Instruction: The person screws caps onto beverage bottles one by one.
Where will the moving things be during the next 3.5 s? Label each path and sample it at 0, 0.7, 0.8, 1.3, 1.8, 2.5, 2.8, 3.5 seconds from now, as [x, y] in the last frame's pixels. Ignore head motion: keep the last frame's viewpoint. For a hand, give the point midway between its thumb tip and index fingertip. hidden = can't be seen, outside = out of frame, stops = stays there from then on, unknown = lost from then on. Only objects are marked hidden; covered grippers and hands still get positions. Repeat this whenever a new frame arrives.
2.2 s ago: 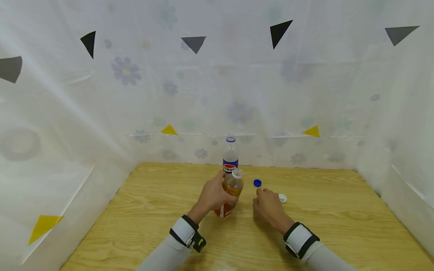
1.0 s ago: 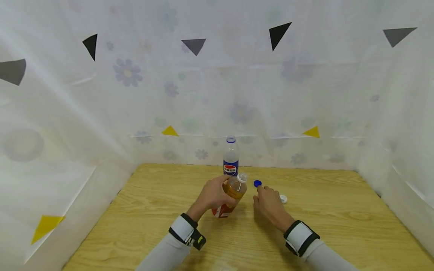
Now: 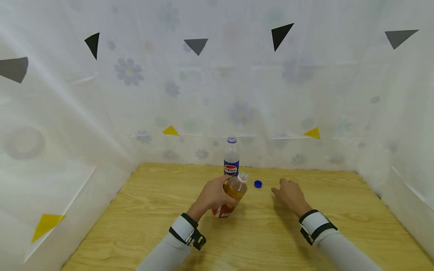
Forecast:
right hand: [279, 187] [281, 199] [281, 198] [283, 197] [272, 191] [267, 193] stops

